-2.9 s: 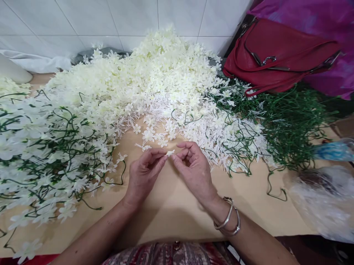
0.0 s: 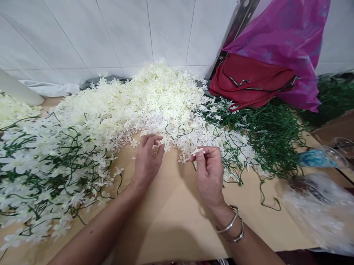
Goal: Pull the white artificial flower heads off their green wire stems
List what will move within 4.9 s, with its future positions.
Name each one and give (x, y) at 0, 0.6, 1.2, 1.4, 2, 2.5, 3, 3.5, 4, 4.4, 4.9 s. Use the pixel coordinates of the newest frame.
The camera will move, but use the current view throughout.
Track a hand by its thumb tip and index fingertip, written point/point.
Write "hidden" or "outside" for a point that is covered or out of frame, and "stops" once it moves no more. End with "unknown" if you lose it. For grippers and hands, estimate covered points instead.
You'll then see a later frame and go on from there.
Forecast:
white flower head: (198, 152) (193, 151) (189, 152) (189, 152) (189, 152) (186, 154) (186, 154) (186, 152) (178, 158) (176, 160) (177, 161)
branched green wire stem: (177, 134) (177, 134) (168, 127) (166, 131) hidden hidden (162, 142) (171, 165) (175, 177) (173, 179) (176, 179)
left hand: (161, 145)/(163, 140) (171, 138)/(174, 135) (161, 133)/(162, 131) (161, 132)/(163, 126) (187, 136)/(192, 133) (160, 127)/(161, 126) (160, 124)/(165, 121) (172, 148)/(168, 148) (172, 156)/(168, 158) (172, 159)/(171, 159) (173, 162)/(173, 163)
right hand: (198, 151)/(199, 153) (194, 150)/(195, 153) (191, 151)/(191, 156) (191, 151)/(191, 155) (192, 151)/(191, 156) (188, 152)/(188, 157) (187, 152)/(187, 157) (187, 152)/(188, 155) (178, 158)/(180, 161) (177, 160)/(178, 162) (176, 161)/(178, 164)

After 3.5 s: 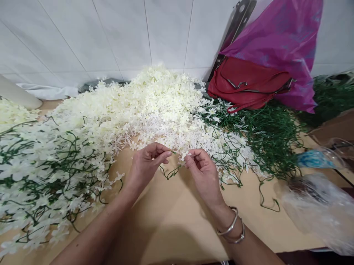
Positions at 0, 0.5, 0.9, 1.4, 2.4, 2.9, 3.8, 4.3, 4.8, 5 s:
white flower head: (185, 155) (177, 161) (175, 162) (176, 163) (173, 161) (150, 149) (132, 142) (162, 188) (188, 183) (188, 183)
branched green wire stem: (170, 168) (173, 179) (171, 180) (175, 181) (174, 183) (159, 172) (145, 163) (160, 210) (176, 197) (176, 197)
white flower head: hidden hidden hidden hidden hidden (154, 181) (154, 181) (154, 181) (162, 170) (165, 164)
forked green wire stem: hidden hidden hidden hidden hidden hidden (118, 239) (170, 196) hidden hidden
left hand: (171, 150)/(167, 151) (171, 159)/(167, 161) (171, 161)/(170, 162) (173, 165)/(172, 166) (169, 161)/(169, 162) (152, 151)/(151, 150) (137, 144)/(134, 147) (157, 185)/(154, 186) (166, 174)/(168, 172) (165, 165)/(165, 165)
right hand: (186, 155)/(187, 157) (178, 160)/(179, 163) (176, 162)/(178, 165) (175, 163)/(178, 166) (174, 161)/(177, 161) (171, 170)/(167, 171) (133, 249)/(128, 230) (177, 189)/(177, 206) (181, 153)/(180, 156) (181, 150)/(178, 154)

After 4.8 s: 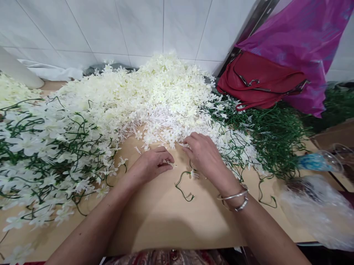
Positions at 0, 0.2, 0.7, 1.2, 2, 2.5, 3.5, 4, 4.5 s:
branched green wire stem: (183, 186) (183, 186) (183, 186) (183, 186) (183, 186) (190, 196) (172, 159) (172, 160) (174, 163)
white flower head: (168, 161) (171, 155) (165, 142) (173, 147) (199, 129) (200, 128) (176, 150) stops
left hand: (171, 165)/(173, 164) (171, 156)/(171, 156) (167, 143)/(164, 142) (170, 148)/(174, 144) (187, 168)/(189, 162) (196, 207)/(191, 199) (173, 146)/(170, 150) (175, 148)/(173, 152) (175, 150)/(173, 155)
right hand: (187, 146)/(185, 149) (187, 143)/(183, 147) (171, 149)/(172, 153) (171, 150)/(176, 154) (198, 131)/(204, 129) (200, 130)/(207, 130) (175, 151)/(179, 145) (175, 151)/(178, 146) (175, 152)/(178, 150)

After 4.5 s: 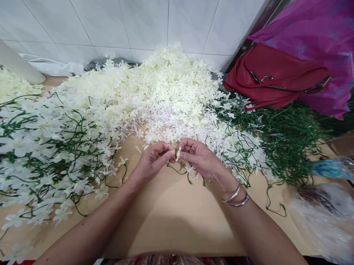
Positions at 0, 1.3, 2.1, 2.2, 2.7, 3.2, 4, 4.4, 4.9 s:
branched green wire stem: (176, 166) (126, 162) hidden hidden hidden hidden hidden hidden hidden
forked green wire stem: (191, 175) (191, 175) (186, 147) (190, 138) (191, 133) (182, 169) stops
small white plastic stamen: (196, 177) (196, 177) (196, 177) (196, 177) hidden hidden (162, 142) (158, 139) (164, 143)
left hand: (177, 152)/(175, 157) (135, 128)/(147, 129) (181, 159)/(180, 158) (187, 169)/(185, 168) (182, 162)/(181, 165) (171, 151)/(173, 153) (164, 143)/(164, 139) (161, 139)/(161, 137) (167, 143)/(164, 142)
right hand: (177, 154)/(181, 151) (191, 142)/(190, 140) (196, 143)/(195, 146) (201, 137)/(200, 138) (200, 133)/(201, 132) (186, 150)/(184, 155) (170, 140)/(169, 143) (173, 153)/(172, 159) (172, 147)/(177, 147)

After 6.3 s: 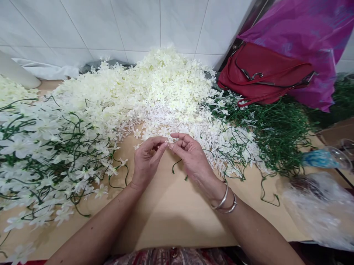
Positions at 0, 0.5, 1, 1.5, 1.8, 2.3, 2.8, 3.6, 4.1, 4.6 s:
forked green wire stem: (179, 165) (179, 165) (179, 165) (184, 165) (186, 166) (190, 176) (166, 155) (169, 159) (169, 159) (170, 165)
white flower head: (171, 141) (172, 141) (195, 129) (193, 130) (193, 129) (191, 130) (176, 145) (176, 149) (175, 148) (176, 152)
left hand: (167, 144)/(168, 144) (168, 144)/(168, 143) (175, 161)/(183, 161) (179, 169)/(178, 173) (181, 169)/(179, 172) (191, 171)/(191, 171) (167, 144)/(167, 145) (172, 149)/(172, 151) (172, 148)/(172, 152) (175, 153)/(173, 156)
right hand: (169, 143)/(172, 136) (170, 143)/(171, 140) (196, 128)/(197, 128) (193, 129)/(195, 128) (194, 128)/(196, 129) (192, 130)/(194, 130) (176, 145)/(177, 143) (174, 150)/(178, 149) (172, 148)/(175, 149) (176, 146)/(178, 144)

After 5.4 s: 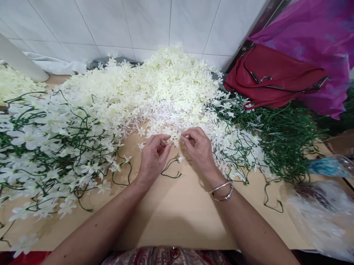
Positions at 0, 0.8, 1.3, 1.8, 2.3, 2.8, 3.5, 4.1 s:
white flower head: hidden (183, 140) (173, 139) stops
right hand: (183, 136)/(179, 137) (188, 137)/(183, 140) (178, 144)/(176, 146) (177, 145)/(176, 150) (178, 142)/(174, 145) (178, 142)/(177, 146) (177, 141)/(176, 140) (177, 142)/(176, 145)

